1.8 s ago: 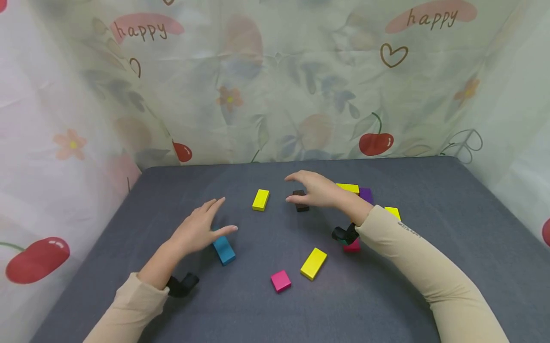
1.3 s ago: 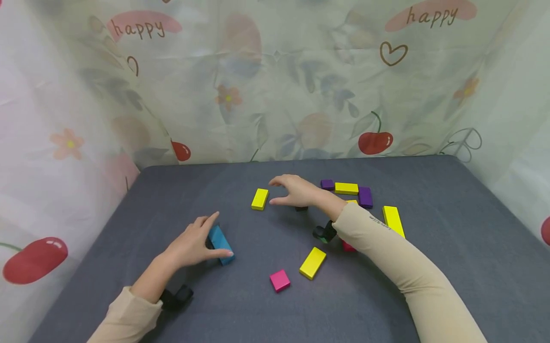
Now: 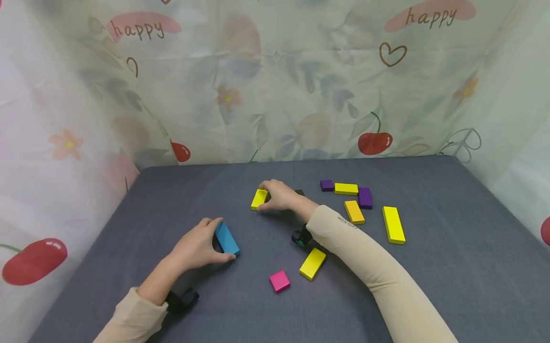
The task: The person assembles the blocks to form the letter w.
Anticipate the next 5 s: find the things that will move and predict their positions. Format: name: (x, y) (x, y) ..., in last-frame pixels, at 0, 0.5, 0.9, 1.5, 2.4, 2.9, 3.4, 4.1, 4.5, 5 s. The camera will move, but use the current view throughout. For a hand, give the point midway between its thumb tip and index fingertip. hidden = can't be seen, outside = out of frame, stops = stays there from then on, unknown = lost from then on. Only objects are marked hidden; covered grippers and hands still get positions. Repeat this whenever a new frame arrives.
blue rectangular block: (227, 239) (247, 233) (258, 230) (259, 229) (255, 226) stops
yellow rectangular block: (259, 199) (259, 199) (259, 199) (256, 197) (248, 195) (245, 196) (244, 200) stops
left hand: (230, 234) (249, 228) (260, 226) (261, 226) (257, 222) (255, 228) stops
right hand: (259, 197) (259, 197) (260, 197) (258, 195) (249, 193) (246, 195) (245, 199) stops

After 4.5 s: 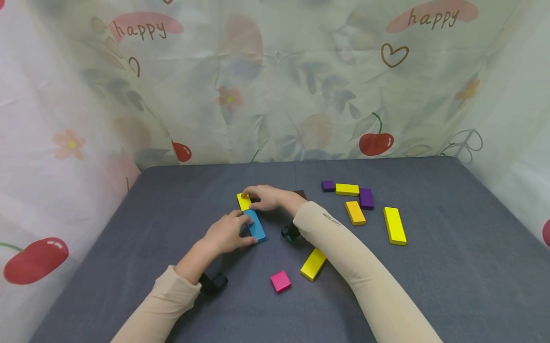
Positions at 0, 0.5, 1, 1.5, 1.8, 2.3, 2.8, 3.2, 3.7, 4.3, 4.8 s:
pink square block: (281, 281) (281, 281) (281, 281) (281, 281) (281, 281) (281, 281) (281, 281) (280, 281) (279, 280) (279, 260) (278, 250)
right hand: (246, 202) (247, 201) (249, 196) (262, 198) (268, 215) (276, 251) (277, 272) (278, 277) (277, 276) (277, 256) (276, 246)

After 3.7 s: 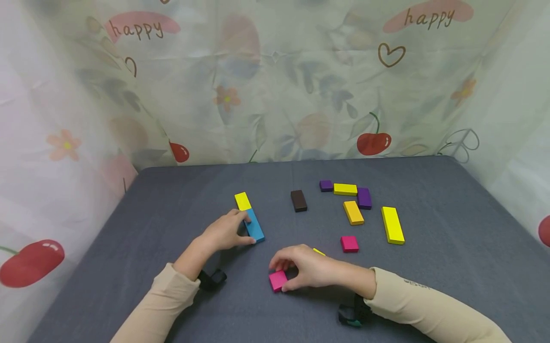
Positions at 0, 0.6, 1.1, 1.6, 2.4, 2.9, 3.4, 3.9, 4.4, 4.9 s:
pink square block: (278, 280) (277, 260) (276, 250) (274, 245) stops
right hand: (275, 276) (275, 256) (274, 247) (273, 242) (270, 242) (269, 241) (272, 238) (290, 225) (300, 203) (298, 199)

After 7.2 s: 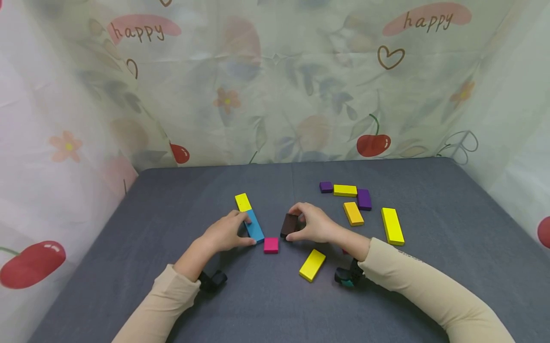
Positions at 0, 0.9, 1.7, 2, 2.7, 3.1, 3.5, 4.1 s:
right hand: (288, 224) (286, 228) (285, 228) (285, 227) (301, 236) (304, 253) (302, 259) (303, 257)

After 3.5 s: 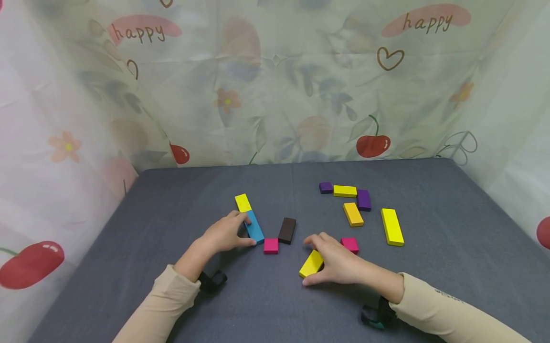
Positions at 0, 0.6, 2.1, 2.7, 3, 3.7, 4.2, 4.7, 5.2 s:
yellow rectangular block: (311, 265) (312, 263) (312, 221) (306, 211) (303, 207) (296, 203) (294, 204) (292, 207) (292, 209)
right hand: (302, 259) (303, 257) (305, 217) (300, 207) (297, 205) (291, 201) (289, 202) stops

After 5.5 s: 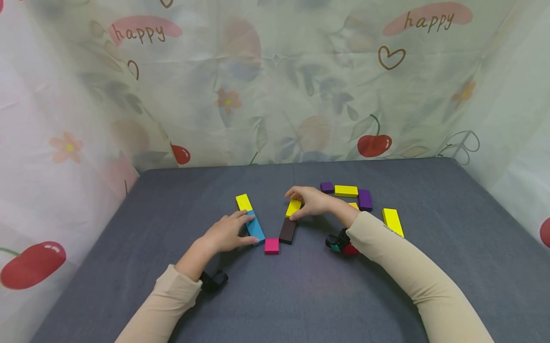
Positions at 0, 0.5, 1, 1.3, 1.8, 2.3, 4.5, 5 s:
small purple square block: (327, 187) (327, 187) (327, 187) (327, 187) (327, 187) (326, 188) (322, 190) (316, 193)
right hand: (289, 206) (290, 204) (291, 202) (299, 194) (321, 183) (326, 185) (321, 189) (316, 193)

